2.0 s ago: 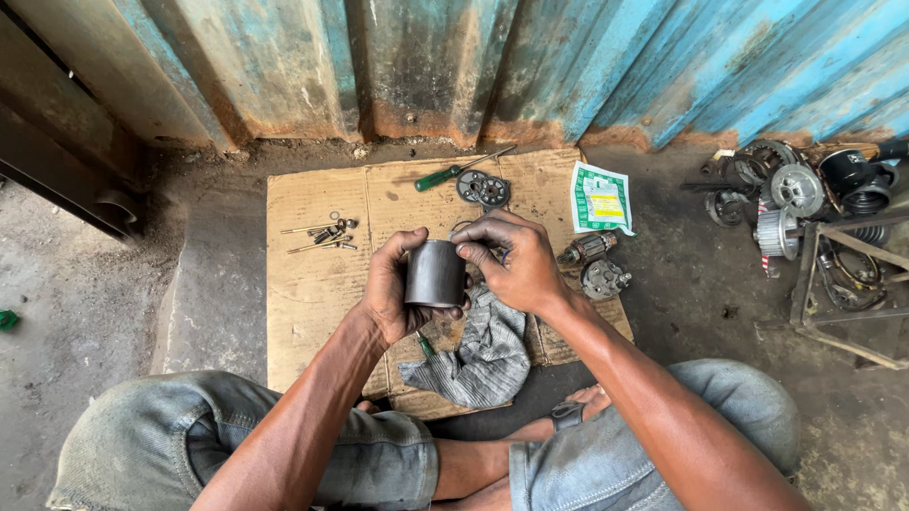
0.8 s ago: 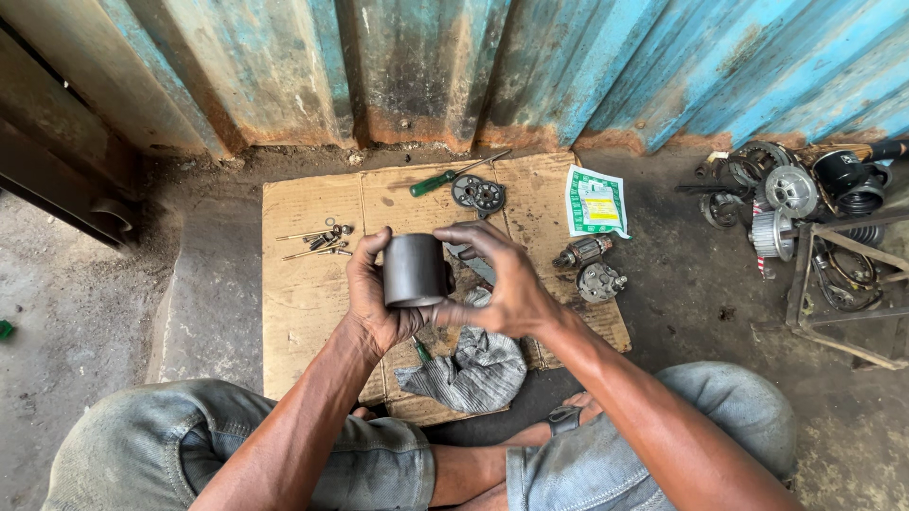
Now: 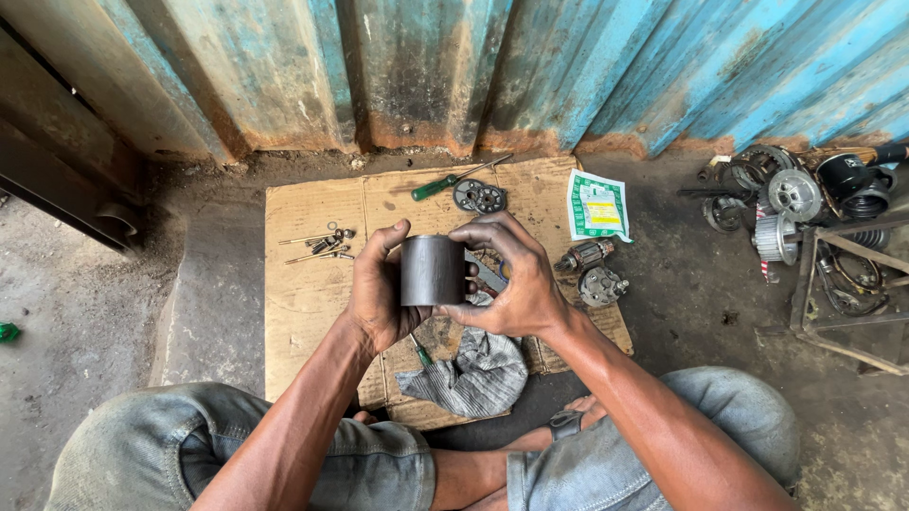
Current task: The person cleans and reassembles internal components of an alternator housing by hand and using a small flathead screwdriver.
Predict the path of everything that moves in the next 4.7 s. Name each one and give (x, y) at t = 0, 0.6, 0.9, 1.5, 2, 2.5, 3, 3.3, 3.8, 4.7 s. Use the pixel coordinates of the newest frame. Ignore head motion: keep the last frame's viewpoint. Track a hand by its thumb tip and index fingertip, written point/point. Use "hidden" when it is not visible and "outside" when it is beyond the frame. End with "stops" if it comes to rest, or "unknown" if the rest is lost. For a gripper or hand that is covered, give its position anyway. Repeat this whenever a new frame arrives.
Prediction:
dark metal cylindrical motor housing: (432, 271) (424, 282) (425, 277) (454, 284) (451, 280) (400, 211) (368, 184) (369, 195) stops
thin black O-ring: hidden hidden hidden (467, 240) (467, 240) (467, 240) (467, 240) (477, 241) (485, 223) hidden
grey cloth rag: (477, 373) (477, 373) (477, 373) (477, 373) (477, 373) (477, 373) (477, 373) (477, 373) (479, 360) (457, 298)
left hand: (398, 223)/(457, 248) (405, 247)/(440, 243) (422, 252)/(422, 232) (459, 318)/(430, 227) (461, 312)/(427, 230) (443, 236)/(370, 175) (406, 204)/(343, 152) (445, 237)/(436, 215) (476, 329)/(480, 321) (468, 286)/(459, 269)
right hand: (446, 310)/(456, 241) (437, 324)/(455, 252) (441, 323)/(456, 244) (460, 310)/(447, 264) (457, 300)/(448, 260) (494, 274)/(495, 240) (506, 258)/(501, 247) (502, 244)/(508, 246) (501, 218)/(509, 217) (491, 286)/(480, 256)

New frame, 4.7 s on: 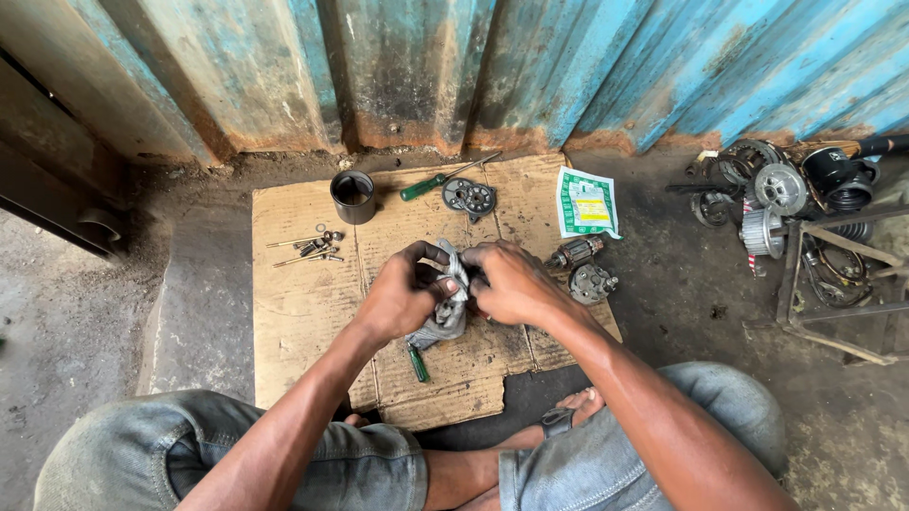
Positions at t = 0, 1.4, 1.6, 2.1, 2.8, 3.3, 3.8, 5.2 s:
grey cloth rag: (446, 298) (436, 285) (434, 294) (424, 294) (421, 300) (427, 302) (422, 291) (415, 300)
left hand: (454, 287)/(446, 269) (413, 282)/(423, 255) (422, 285)/(429, 259) (414, 283)/(417, 259) (413, 283)/(416, 256) (417, 286)/(418, 259) (409, 274)/(402, 251) (414, 277)/(410, 262)
right hand: (478, 286)/(467, 256) (473, 285)/(464, 248) (450, 286)/(448, 270) (454, 298)/(446, 264) (446, 284)/(450, 270) (455, 280)/(455, 269) (476, 251)/(482, 246) (438, 289)/(440, 269)

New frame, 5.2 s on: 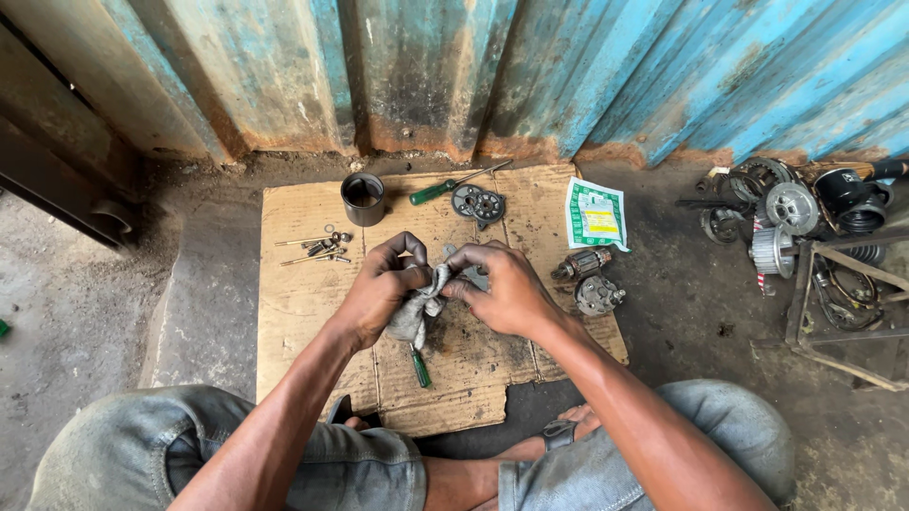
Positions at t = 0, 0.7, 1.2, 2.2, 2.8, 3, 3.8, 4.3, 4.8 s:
thin black O-ring: hidden hidden (459, 256) (545, 237) (337, 260) stops
grey cloth rag: (422, 304) (420, 301) (419, 306) (443, 335) (479, 331) (495, 340) (512, 342) (522, 320) (503, 360)
ribbed metal end cover: (479, 204) (479, 204) (479, 204) (479, 204) (479, 204) (479, 204) (480, 215) (426, 262) (414, 270)
left hand: (423, 280)/(419, 265) (422, 277)/(422, 262) (430, 275)/(431, 258) (452, 284)/(462, 289) (457, 284)/(475, 283) (475, 289)/(488, 277) (461, 232)/(488, 181) (396, 268)/(423, 264) (394, 262)/(419, 254)
right hand: (446, 293)/(449, 273) (454, 291)/(453, 276) (472, 262)/(464, 251) (546, 205)/(545, 205) (436, 269)/(442, 259) (477, 314)/(485, 290) (468, 321)/(495, 277) (489, 294)/(498, 279) (481, 344)/(475, 312)

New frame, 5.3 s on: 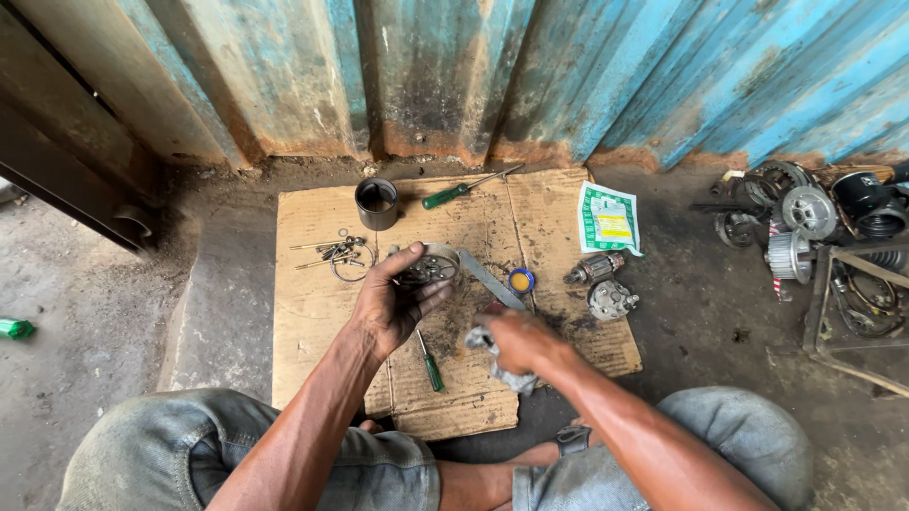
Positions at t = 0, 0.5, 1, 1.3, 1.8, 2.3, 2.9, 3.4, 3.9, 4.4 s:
grey cloth rag: (506, 366) (484, 285) (488, 278) (441, 297) (447, 301) (470, 285) (479, 294) (451, 304) (521, 289) (451, 302)
ribbed metal end cover: (425, 268) (439, 275) (451, 288) (425, 284) (437, 283) (454, 310) (456, 309) (453, 287) (459, 306) (430, 298)
left hand: (415, 246)/(424, 254) (414, 247)/(439, 253) (432, 260)/(466, 252) (395, 238)/(443, 256) (405, 249)/(460, 268) (430, 256)/(475, 267) (428, 254)/(474, 271) (417, 254)/(472, 277) (421, 245)/(486, 270) (398, 243)/(454, 255)
right hand: (521, 352)/(479, 318) (488, 299)/(492, 264) (489, 264)/(500, 244) (434, 300)/(443, 287) (437, 277)/(444, 284) (465, 262)/(469, 255) (470, 261)/(471, 252) (448, 281)/(454, 272) (506, 224)/(513, 217) (435, 299)/(438, 275)

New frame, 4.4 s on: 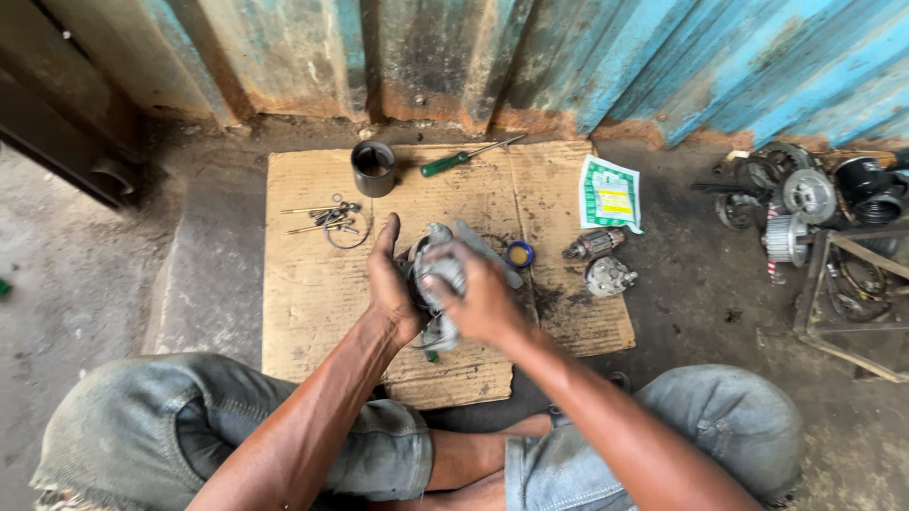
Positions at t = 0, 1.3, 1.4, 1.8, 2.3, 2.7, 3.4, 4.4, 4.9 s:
grey cloth rag: (445, 278) (459, 268) (479, 288) (518, 290) (420, 293) (426, 289) (467, 287) (453, 312) (541, 353)
ribbed metal end cover: (423, 273) (447, 291) (449, 293) (458, 292) (449, 263) (449, 263) (441, 282) (420, 260) (413, 261)
left hand: (391, 214)/(449, 229) (412, 223)/(464, 250) (412, 230)/(453, 253) (409, 222)/(485, 256) (384, 222)/(458, 248) (402, 221)/(449, 258) (405, 222)/(459, 245) (375, 200)/(445, 214) (376, 199)/(452, 215)
right hand: (428, 275)/(431, 250) (443, 247)/(450, 241) (458, 241)/(462, 234) (508, 216)/(515, 186) (413, 274)/(421, 254) (430, 264)/(443, 252) (453, 244)/(459, 240) (457, 281)/(452, 272) (504, 323)/(518, 305)

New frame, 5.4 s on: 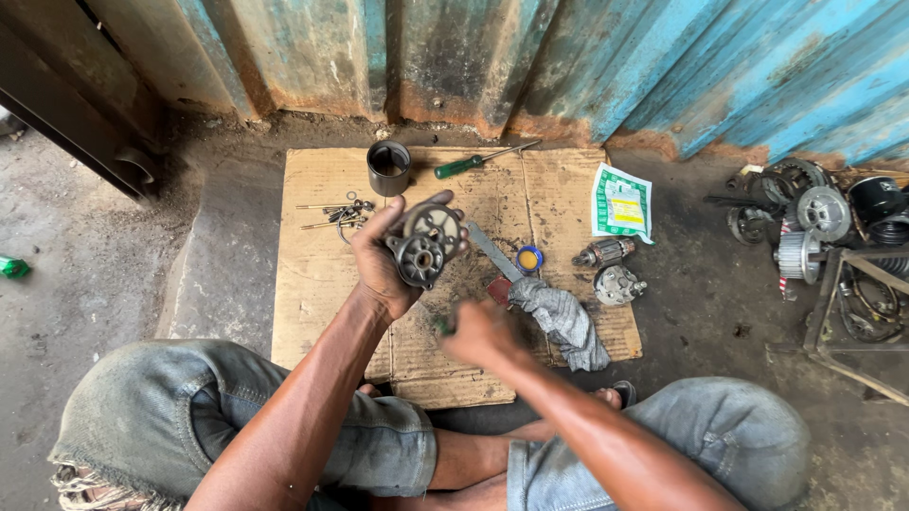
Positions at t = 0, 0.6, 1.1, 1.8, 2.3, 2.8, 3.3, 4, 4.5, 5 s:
ribbed metal end cover: (426, 247) (434, 258) (444, 271) (442, 259) (441, 263) (442, 261) (446, 262) (448, 267) (445, 261) (442, 257)
small green flathead screwdriver: (442, 325) (489, 233) (480, 238) (489, 247) (476, 241) (477, 238) (488, 226) (479, 235) (483, 235) (493, 233)
left hand: (398, 198)/(449, 197) (407, 205)/(462, 205) (443, 217)/(474, 231) (432, 210)/(471, 215) (423, 207)/(462, 215) (422, 206)/(462, 217) (421, 209)/(468, 217) (432, 214)/(469, 236) (431, 207)/(477, 221) (419, 204)/(467, 213)
right hand: (452, 336)/(459, 332) (494, 226)/(486, 221) (488, 252)/(475, 245) (493, 239)/(483, 234) (481, 244)/(474, 240) (480, 239)/(477, 237) (499, 220)/(495, 214) (472, 240)/(468, 235) (475, 234)/(475, 229) (492, 223)/(484, 218)

